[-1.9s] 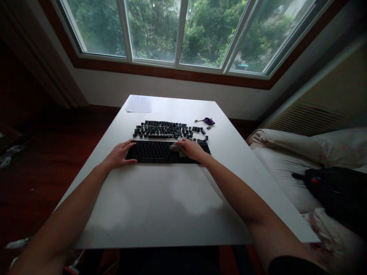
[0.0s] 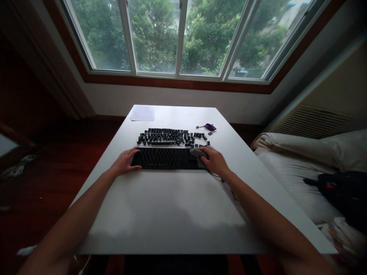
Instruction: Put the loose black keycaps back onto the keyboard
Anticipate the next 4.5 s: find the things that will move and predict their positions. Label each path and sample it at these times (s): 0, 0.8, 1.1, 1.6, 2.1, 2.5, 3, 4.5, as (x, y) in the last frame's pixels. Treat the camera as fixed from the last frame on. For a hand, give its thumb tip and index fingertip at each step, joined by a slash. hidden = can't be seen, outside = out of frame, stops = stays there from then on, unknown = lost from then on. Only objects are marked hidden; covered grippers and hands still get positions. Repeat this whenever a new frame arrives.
grey cleaning cloth: (196, 154) (160, 169) (201, 171) (205, 155) (211, 153) (219, 173) (210, 159) (212, 154)
right hand: (202, 156)/(197, 150) (166, 168)/(161, 168) (206, 169)/(199, 166) (209, 156)/(205, 151) (214, 153)/(209, 149) (220, 171)/(213, 169) (215, 163)/(208, 157) (217, 158)/(214, 158)

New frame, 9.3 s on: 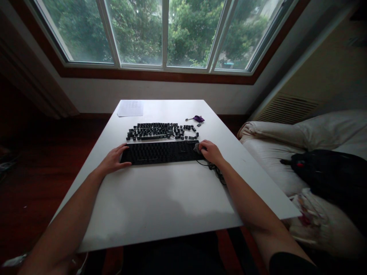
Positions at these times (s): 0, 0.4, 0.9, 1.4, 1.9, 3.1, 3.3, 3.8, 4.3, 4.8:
grey cleaning cloth: (197, 148) (197, 147) (197, 147) (197, 147) (198, 148) (187, 147) stops
right hand: (203, 150)/(201, 151) (203, 150)/(201, 150) (203, 150)/(201, 150) (203, 150)/(201, 150) (203, 150)/(201, 150) (192, 151)/(187, 146) (189, 152)/(185, 148) (190, 151)/(187, 147) stops

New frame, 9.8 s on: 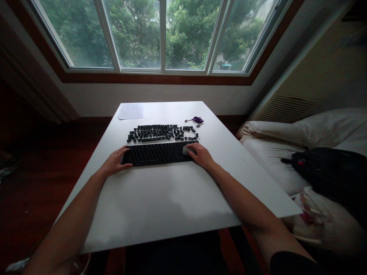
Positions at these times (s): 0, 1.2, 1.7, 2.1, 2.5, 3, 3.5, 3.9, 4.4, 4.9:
grey cleaning cloth: (186, 150) (186, 150) (186, 150) (186, 150) (190, 147) (192, 146) (196, 146) (194, 148) (157, 159) (124, 160)
right hand: (190, 152)/(187, 148) (190, 152)/(187, 148) (190, 152)/(187, 148) (191, 151)/(187, 148) (194, 149)/(190, 145) (195, 148)/(192, 144) (199, 146)/(196, 142) (197, 146)/(194, 144) (160, 160)/(157, 158) (128, 160)/(124, 157)

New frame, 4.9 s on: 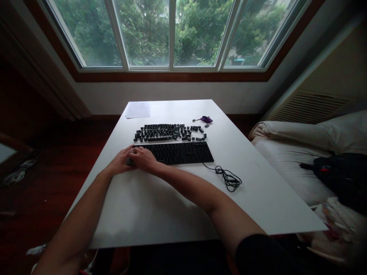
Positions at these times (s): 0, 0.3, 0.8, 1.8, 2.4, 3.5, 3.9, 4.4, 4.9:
grey cleaning cloth: (130, 160) (149, 159) (201, 150) hidden (214, 129) (217, 123) (217, 122) (215, 124) (216, 124)
right hand: (134, 160)/(131, 157) (153, 160)/(151, 159) (199, 144)/(198, 143) unknown

